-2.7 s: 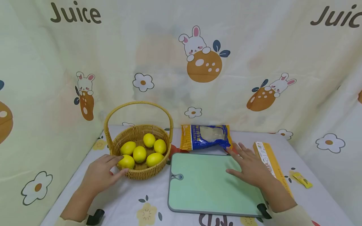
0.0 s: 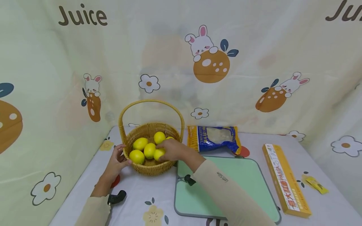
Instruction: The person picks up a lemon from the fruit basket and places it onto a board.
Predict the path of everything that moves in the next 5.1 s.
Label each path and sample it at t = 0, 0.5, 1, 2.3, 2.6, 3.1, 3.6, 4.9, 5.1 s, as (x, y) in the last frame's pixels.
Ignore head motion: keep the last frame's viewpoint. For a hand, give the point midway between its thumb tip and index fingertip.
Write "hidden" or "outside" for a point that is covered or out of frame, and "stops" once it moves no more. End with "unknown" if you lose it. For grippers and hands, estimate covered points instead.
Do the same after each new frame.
yellow lemon: (160, 154) (162, 151) (177, 155) (190, 163) (189, 163) stops
yellow lemon: (170, 139) (170, 139) (170, 139) (170, 139) (170, 139) (170, 139) (170, 139) (168, 147) (167, 147)
right hand: (164, 152) (165, 149) (180, 152) (192, 161) (191, 161) (190, 162) (190, 159) (170, 146) (168, 146)

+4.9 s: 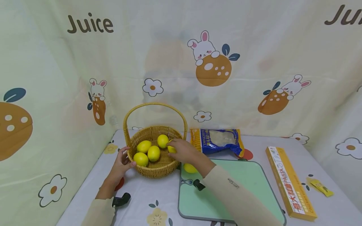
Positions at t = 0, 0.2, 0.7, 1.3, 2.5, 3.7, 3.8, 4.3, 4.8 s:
yellow lemon: (172, 148) (171, 148) (169, 151) (166, 154) (170, 150) (200, 150) (203, 151) (211, 156) (214, 162)
right hand: (173, 148) (171, 148) (169, 148) (173, 151) (176, 150) (204, 150) (206, 151) (213, 155) (216, 161)

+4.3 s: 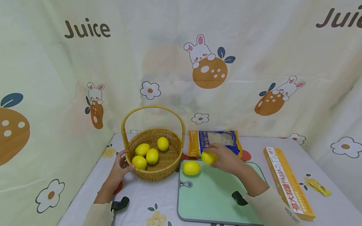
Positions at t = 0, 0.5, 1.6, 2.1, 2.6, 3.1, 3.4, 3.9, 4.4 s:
yellow lemon: (209, 158) (212, 163) (215, 169) (214, 168) stops
right hand: (211, 157) (214, 163) (217, 167) (214, 167) (206, 161) (187, 157) (175, 158) (159, 160) (149, 159)

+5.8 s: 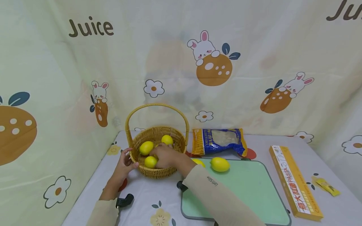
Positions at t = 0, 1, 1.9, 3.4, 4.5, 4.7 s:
yellow lemon: (150, 162) (153, 160) (169, 150) (214, 151) (242, 161) (245, 164)
right hand: (159, 159) (160, 156) (174, 149) (217, 150) (245, 158) (247, 161)

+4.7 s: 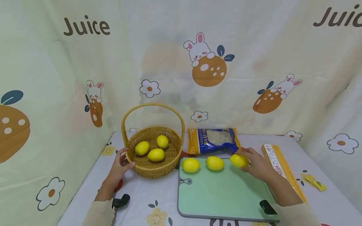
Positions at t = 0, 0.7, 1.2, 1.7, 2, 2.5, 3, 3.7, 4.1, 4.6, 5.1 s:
right hand: (242, 159) (246, 164) (245, 164) (241, 161) (235, 158) (217, 155) (195, 151) (178, 150) (171, 152) (165, 152) (161, 151)

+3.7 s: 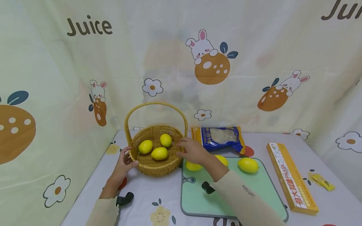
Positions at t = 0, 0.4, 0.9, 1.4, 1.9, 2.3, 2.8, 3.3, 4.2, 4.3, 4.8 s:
yellow lemon: (159, 154) (159, 154) (159, 153) (159, 154) (158, 153) (158, 154) (158, 155) (159, 155) (164, 151) (164, 150) (170, 151)
right hand: (181, 149) (174, 150) (168, 151) (165, 150) (162, 150) (163, 152) (165, 152) (165, 153) (170, 150) (170, 150) (175, 150)

